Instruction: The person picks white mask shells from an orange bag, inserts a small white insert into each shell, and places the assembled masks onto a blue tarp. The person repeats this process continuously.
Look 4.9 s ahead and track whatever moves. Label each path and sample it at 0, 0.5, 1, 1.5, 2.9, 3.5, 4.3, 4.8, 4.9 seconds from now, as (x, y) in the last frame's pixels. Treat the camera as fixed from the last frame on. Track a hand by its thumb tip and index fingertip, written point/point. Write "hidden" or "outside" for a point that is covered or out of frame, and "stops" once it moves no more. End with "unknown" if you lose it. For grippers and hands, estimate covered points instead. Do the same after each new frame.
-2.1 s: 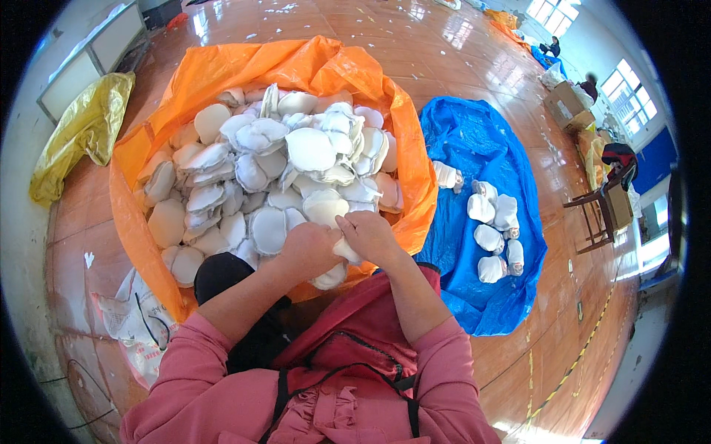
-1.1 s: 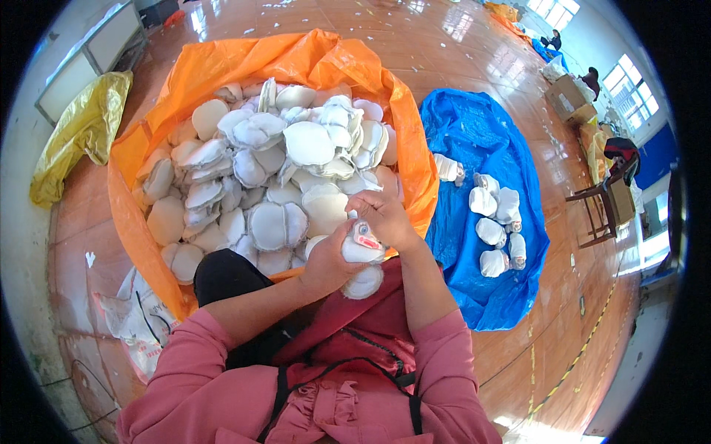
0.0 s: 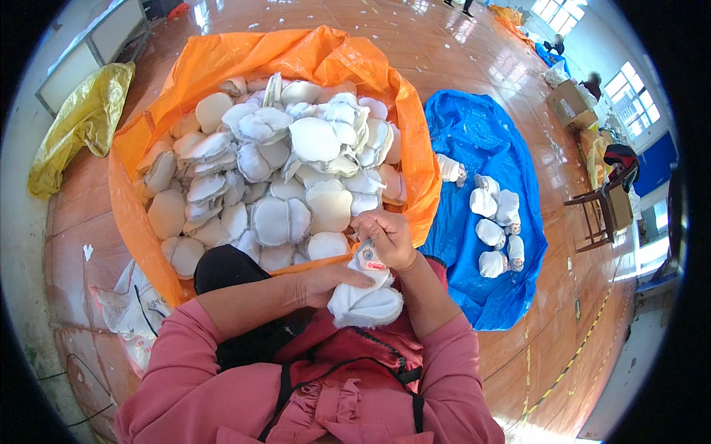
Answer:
white and grey fabric shell with a doll face: (366, 291) (359, 258) (342, 207) (340, 208) (331, 207) (332, 224) (314, 222) (321, 232) (320, 237)
left hand: (372, 282)/(386, 269) (365, 242)/(376, 229) (346, 222)/(326, 210) (335, 220)/(325, 212) (319, 216)/(315, 203) (327, 236)/(321, 222) (320, 235)/(318, 209) (321, 238)/(315, 225) (321, 245)/(315, 230)
right hand: (365, 221)/(356, 224) (392, 196)/(382, 193) (364, 206)/(366, 197) (355, 211)/(355, 200) (340, 219)/(344, 210) (328, 240)/(336, 223) (332, 221)/(337, 213) (320, 245)/(335, 240) (317, 252)/(336, 248)

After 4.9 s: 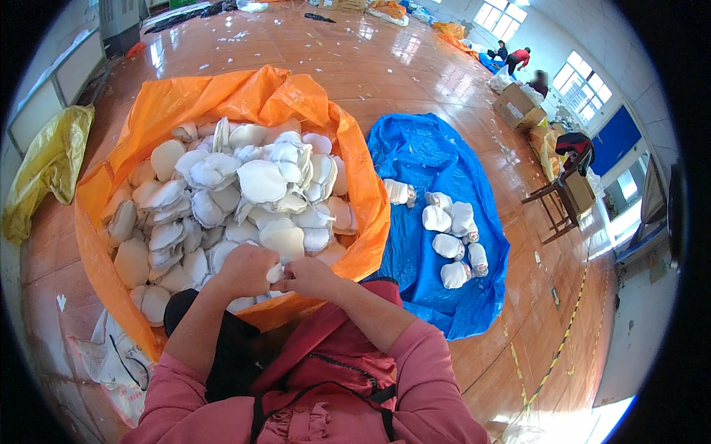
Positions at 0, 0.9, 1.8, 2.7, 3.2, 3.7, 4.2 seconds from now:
white and grey fabric shell with a doll face: (274, 274) (257, 284) (286, 273) (285, 262) (276, 266) (281, 249) (306, 260)
left hand: (277, 282)/(269, 268) (260, 291)/(270, 264) (286, 248)/(277, 251) (273, 238)/(264, 239) (273, 238)/(262, 240) (261, 225)/(256, 236) (281, 247)/(283, 242)
right hand: (274, 289)/(292, 283) (280, 286)/(290, 296) (294, 264)/(306, 274) (287, 263)/(303, 261) (285, 269)/(302, 273) (309, 232)/(315, 218) (320, 215)/(314, 216)

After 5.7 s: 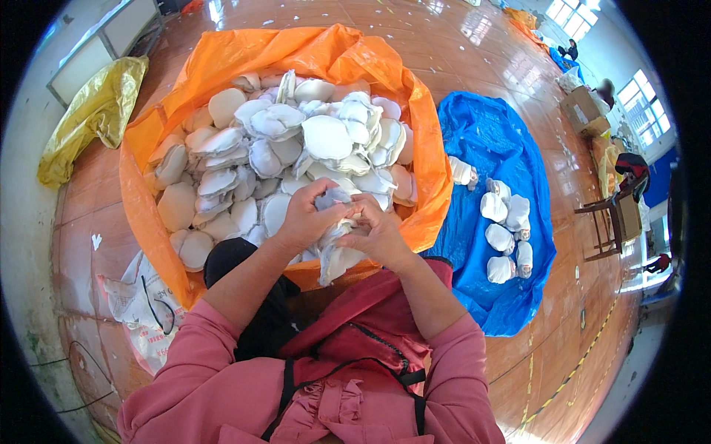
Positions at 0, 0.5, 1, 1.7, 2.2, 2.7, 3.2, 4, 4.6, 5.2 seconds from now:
white and grey fabric shell with a doll face: (336, 233) (332, 230) (330, 232) (328, 222) (327, 218) (337, 236) (357, 219) (344, 211) (348, 215) (354, 236)
left hand: (344, 208)/(339, 197) (339, 192)/(336, 182) (344, 201)/(333, 185) (327, 179)/(314, 171) (324, 179)/(310, 171) (335, 191)/(337, 178) (334, 233)/(342, 182) (343, 234)/(320, 213) (352, 236)/(350, 183) (358, 256)/(354, 227)
right hand: (337, 244)/(343, 215) (332, 236)/(343, 213) (329, 238)/(328, 216) (328, 227)/(343, 206) (320, 238)/(335, 203) (353, 239)/(336, 212) (378, 208)/(351, 195) (357, 210)/(363, 194) (357, 205)/(357, 205) (360, 203)/(358, 210)

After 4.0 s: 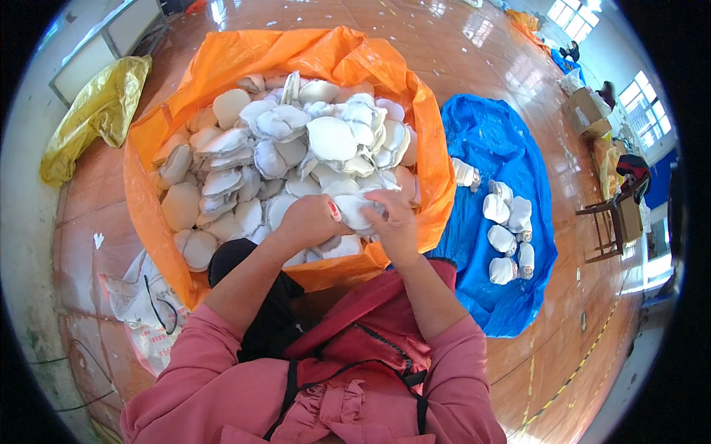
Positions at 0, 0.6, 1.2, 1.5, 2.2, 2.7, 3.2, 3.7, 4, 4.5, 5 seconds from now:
white and grey fabric shell with a doll face: (350, 212) (355, 216) (360, 236) (349, 229) (340, 243) (345, 260) (354, 258) (353, 215) (343, 221) (330, 216) (334, 203)
left hand: (349, 234)/(326, 213) (358, 237)/(357, 184) (364, 256)/(361, 228) (357, 231)/(350, 208) (349, 247)/(346, 223) (343, 261)/(348, 245) (345, 247)/(358, 241) (344, 205)/(339, 183) (340, 197)/(336, 180) (315, 170)/(324, 174) (309, 175)/(327, 177)
right hand: (363, 211)/(369, 195) (363, 206)/(363, 206) (366, 204)/(363, 211) (370, 203)/(371, 197) (354, 234)/(349, 219) (351, 244)/(346, 236) (364, 240)/(357, 232) (374, 198)/(370, 192) (361, 223)/(365, 209) (341, 235)/(356, 216) (338, 227)/(352, 206)

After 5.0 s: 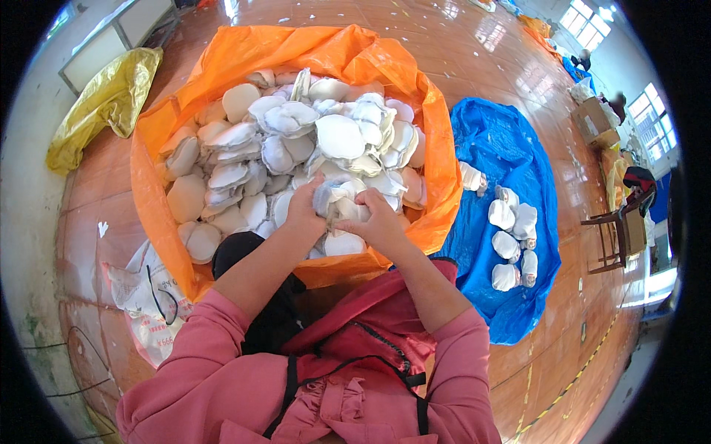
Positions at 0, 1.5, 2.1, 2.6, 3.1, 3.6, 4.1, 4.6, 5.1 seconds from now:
white and grey fabric shell with a doll face: (339, 201) (340, 213) (343, 205) (342, 223) (338, 226) (328, 221) (325, 226) (324, 221) (353, 281)
left hand: (316, 172)/(333, 175) (336, 193)/(330, 182) (336, 191)/(335, 176) (339, 213)/(331, 201) (351, 212)/(349, 205) (335, 197)/(332, 183) (337, 208)/(334, 195) (330, 190)/(324, 178) (309, 157)/(308, 150)
right hand: (343, 225)/(357, 205) (344, 236)/(357, 219) (361, 223)/(370, 206) (354, 236)/(354, 223) (346, 240)/(349, 224) (337, 224)/(338, 220) (331, 246)/(336, 232) (327, 232)/(344, 226) (346, 252)/(359, 253)

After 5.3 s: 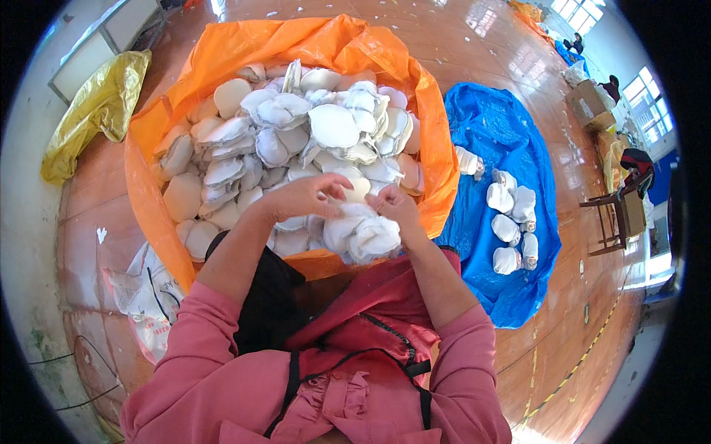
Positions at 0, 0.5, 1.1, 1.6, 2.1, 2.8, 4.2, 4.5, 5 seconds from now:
white and grey fabric shell with a doll face: (360, 234) (376, 216) (369, 225) (359, 227) (338, 219) (332, 210) (349, 210) (336, 199) (328, 204)
left hand: (341, 214)/(350, 189) (361, 223)/(372, 183) (353, 230)/(367, 194) (361, 214)/(365, 192) (344, 200)/(345, 185) (336, 184)/(330, 172) (352, 201)/(353, 184) (338, 181)/(338, 170) (331, 178)/(330, 168)
right hand: (365, 195)/(375, 202) (385, 179)/(394, 191) (370, 186)/(381, 195) (365, 190)/(372, 198) (343, 222)/(353, 220) (351, 220)/(360, 211) (347, 228)/(358, 213) (352, 224)/(357, 213) (349, 225)/(363, 211)

